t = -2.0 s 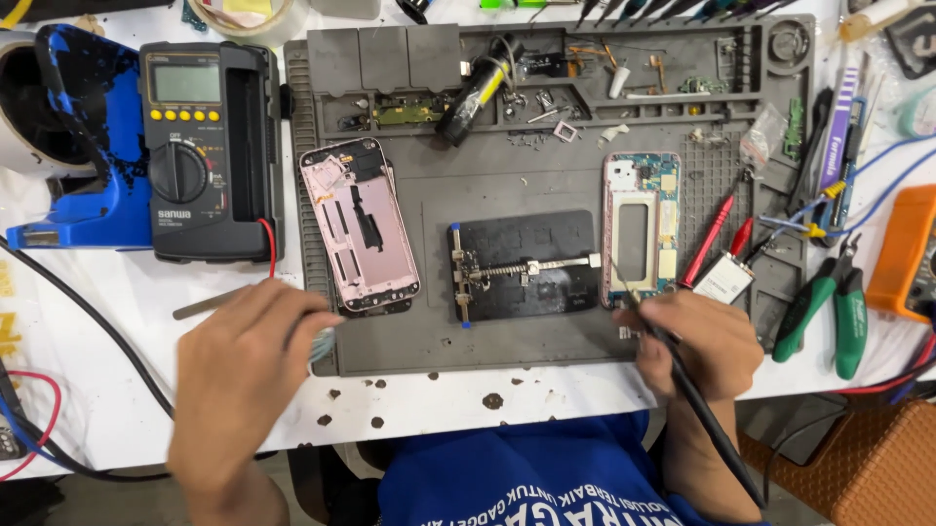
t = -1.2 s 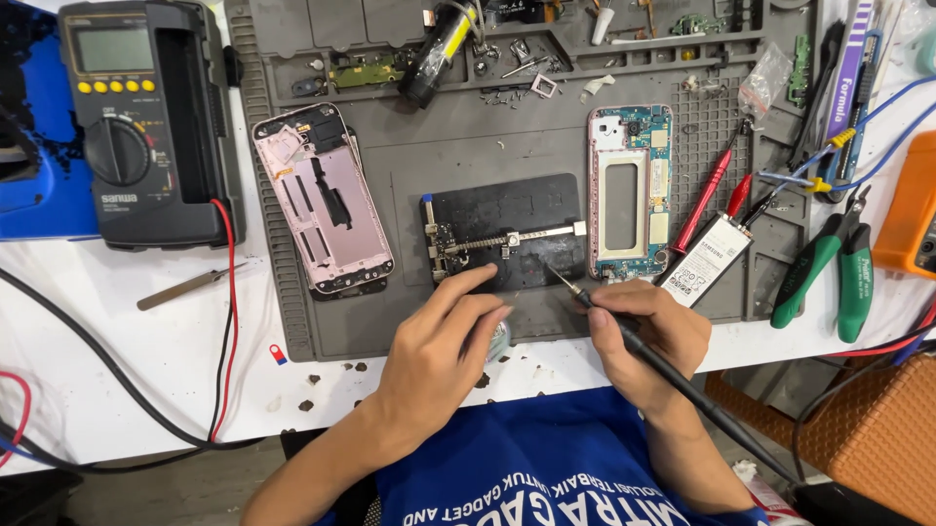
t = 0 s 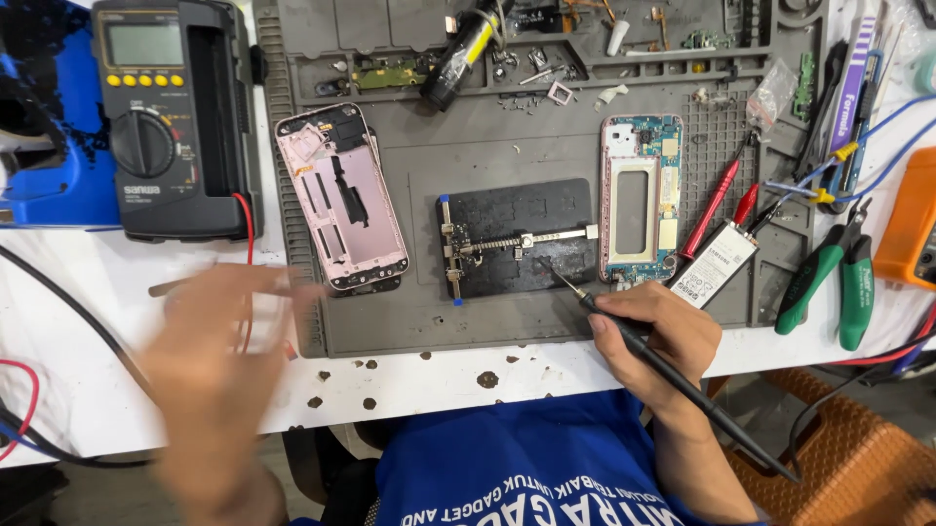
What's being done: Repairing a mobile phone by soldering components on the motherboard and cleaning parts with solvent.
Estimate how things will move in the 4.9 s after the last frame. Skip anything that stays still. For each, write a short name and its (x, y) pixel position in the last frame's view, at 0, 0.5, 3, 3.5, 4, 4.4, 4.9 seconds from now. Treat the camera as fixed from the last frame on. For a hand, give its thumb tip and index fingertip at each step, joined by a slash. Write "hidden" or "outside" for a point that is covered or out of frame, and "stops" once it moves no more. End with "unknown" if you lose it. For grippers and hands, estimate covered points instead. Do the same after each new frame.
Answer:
solvent dispenser bottle with metal flip lid: outside outside outside outside outside (522, 121) (499, 143)
left hand: (297, 286)/(286, 281) (507, 279)/(509, 272) (452, 362)/(442, 353) unknown

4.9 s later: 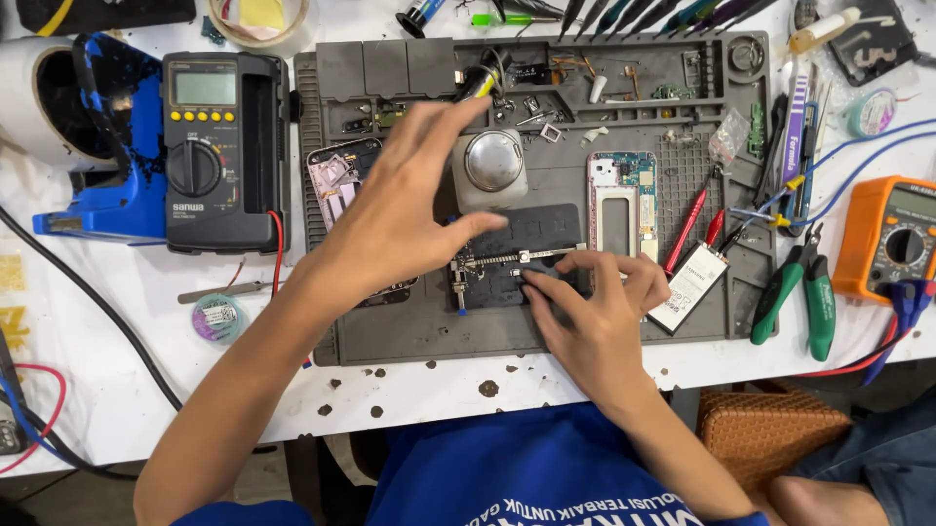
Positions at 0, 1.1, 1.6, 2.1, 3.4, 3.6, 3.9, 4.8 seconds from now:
solvent dispenser bottle with metal flip lid: (490, 172) (498, 180) (475, 168) (486, 154) stops
tiny metal charging port connector: (518, 275) (565, 209) (484, 146) stops
left hand: (499, 220)/(488, 108) (549, 124)/(502, 106) (466, 96)/(463, 90) (496, 204)/(470, 110) (495, 195)/(450, 123) (495, 193)/(449, 122) (494, 194)/(447, 122) (507, 208)/(475, 145)
right hand: (530, 281)/(529, 277) (572, 201)/(569, 213) (514, 128)/(512, 134) (515, 173)/(532, 96) (484, 173)/(502, 114) (487, 170)/(500, 112) (489, 171)/(499, 113) (521, 177)/(558, 108)

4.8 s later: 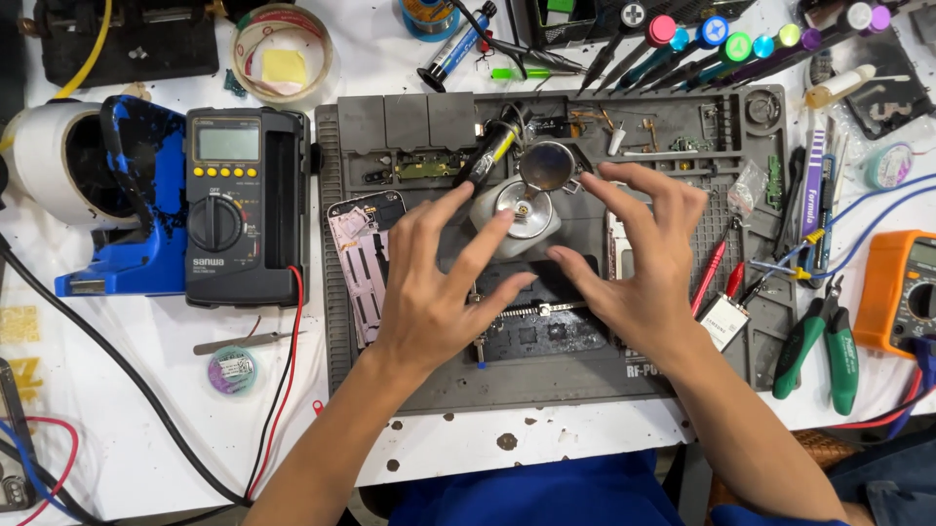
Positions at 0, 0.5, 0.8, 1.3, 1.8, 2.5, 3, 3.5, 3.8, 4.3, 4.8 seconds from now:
white tissue: hidden hidden hidden hidden hidden hidden outside (342, 190) (591, 400) (629, 425) (629, 375)
left hand: (533, 271)/(504, 215) (517, 273)/(481, 231) (492, 273)/(478, 270) (454, 291)/(448, 280) (485, 299)/(476, 279) (37, 76)/(38, 133) outside unknown
right hand: (549, 243)/(588, 180) (584, 228)/(600, 188) (608, 234)/(610, 233) (552, 301)/(556, 300) (564, 281)/(559, 270) (574, 311)/(573, 292) (567, 313)/(567, 285) (552, 479)/(625, 477) (652, 429)/(634, 421) (644, 425)/(638, 388) (654, 368)/(644, 337)

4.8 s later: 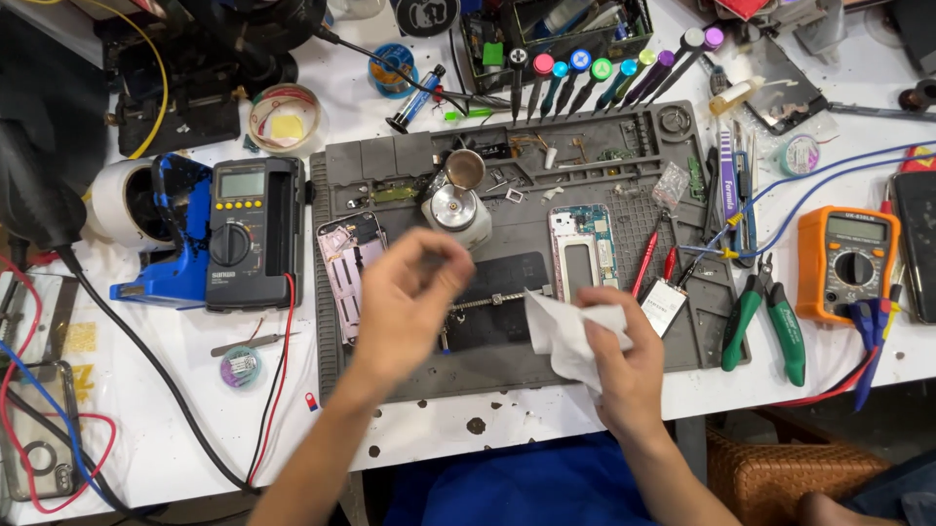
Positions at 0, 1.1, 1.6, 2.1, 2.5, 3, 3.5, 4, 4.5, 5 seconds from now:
solvent dispenser bottle with metal flip lid: (456, 218) (456, 218) (456, 218) (457, 219) (384, 159) (339, 76) (347, 112) (347, 112) hidden hidden
white tissue: (570, 336) (543, 374) (547, 378) (545, 372) (546, 387) (563, 383) (553, 370) (536, 375) (517, 370) (545, 359)
left hand: (474, 263)/(471, 260) (505, 361)/(526, 345) (482, 284)/(444, 213) (491, 254)/(452, 212) (411, 170)/(340, 127) (371, 75)/(296, 53) (454, 304)/(458, 272) (497, 348)/(500, 359) (474, 352)/(491, 356) (514, 364)/(502, 333)
right hand: (589, 327)/(581, 303) (545, 344)/(553, 347) (552, 377)/(533, 355) (537, 362)/(544, 348) (545, 373)/(545, 371) (554, 352)/(557, 358) (550, 351)/(549, 329) (524, 375)/(539, 348) (528, 367)/(520, 360) (583, 317)/(565, 330)

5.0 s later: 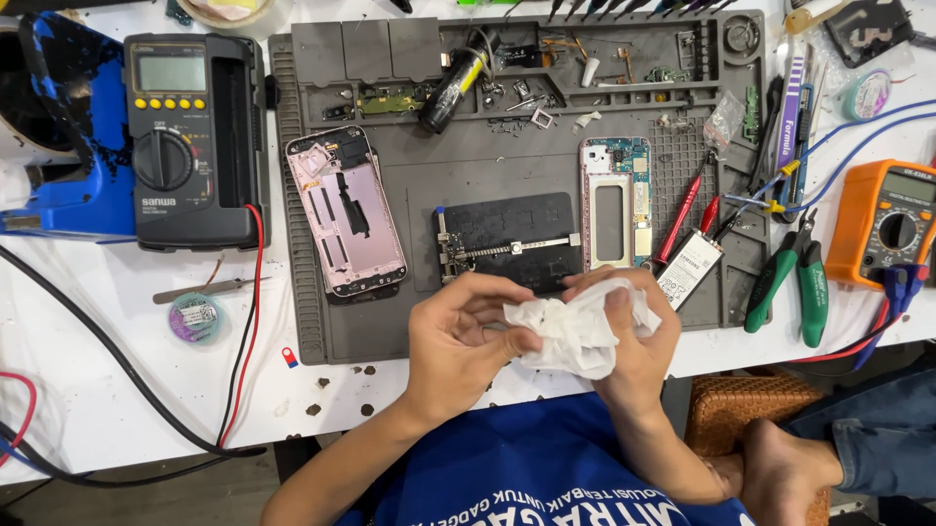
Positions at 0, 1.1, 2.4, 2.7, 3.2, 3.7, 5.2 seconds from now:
white tissue: (573, 330) (540, 316) (540, 315) (547, 313) (539, 342) (534, 342) (529, 282)
left hand: (542, 338)/(524, 298) (531, 306)/(527, 297) (499, 303)/(505, 301) (537, 333)/(514, 288) (532, 328)/(538, 331) (523, 305)/(522, 295) (519, 296)/(508, 242)
right hand: (622, 285)/(593, 295) (533, 307)/(548, 296) (557, 323)/(567, 320) (578, 321)/(579, 323) (550, 346)/(575, 302) (543, 335)/(556, 334) (538, 293)/(558, 280)

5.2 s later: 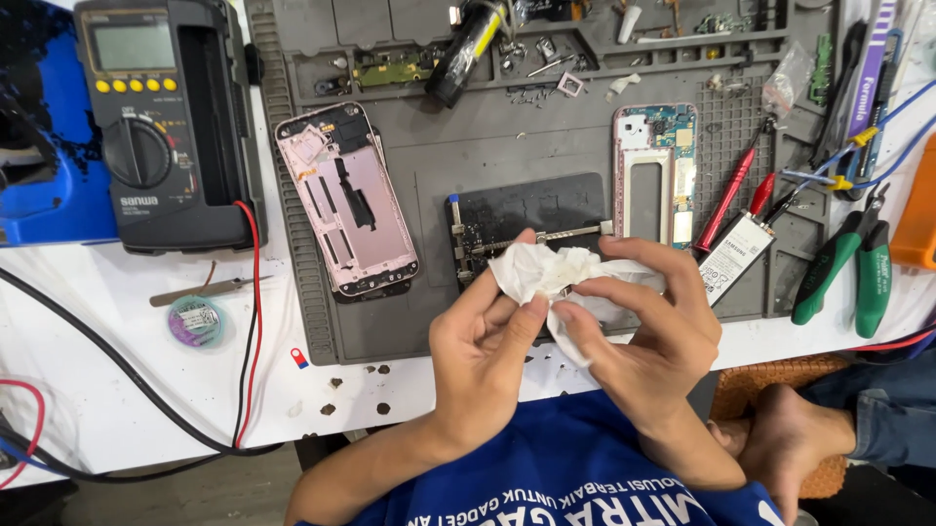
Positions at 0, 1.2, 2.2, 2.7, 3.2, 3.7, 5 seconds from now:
white tissue: (553, 285) (35, 120) outside stops
tiny metal charging port connector: (562, 294) hidden (620, 374) (602, 393) hidden hidden (599, 387)
left hand: (542, 302)/(528, 236) outside/(7, 72) (615, 374)/(616, 364) (597, 382)/(587, 382) (562, 440)/(600, 447) (581, 421)/(598, 420) (596, 392)/(583, 383)
right hand: (563, 297)/(586, 282) (686, 277)/(675, 273) (622, 365)/(615, 361) (589, 396)/(605, 382) (645, 351)/(615, 400) (627, 442)/(616, 429) (595, 371)/(594, 374)

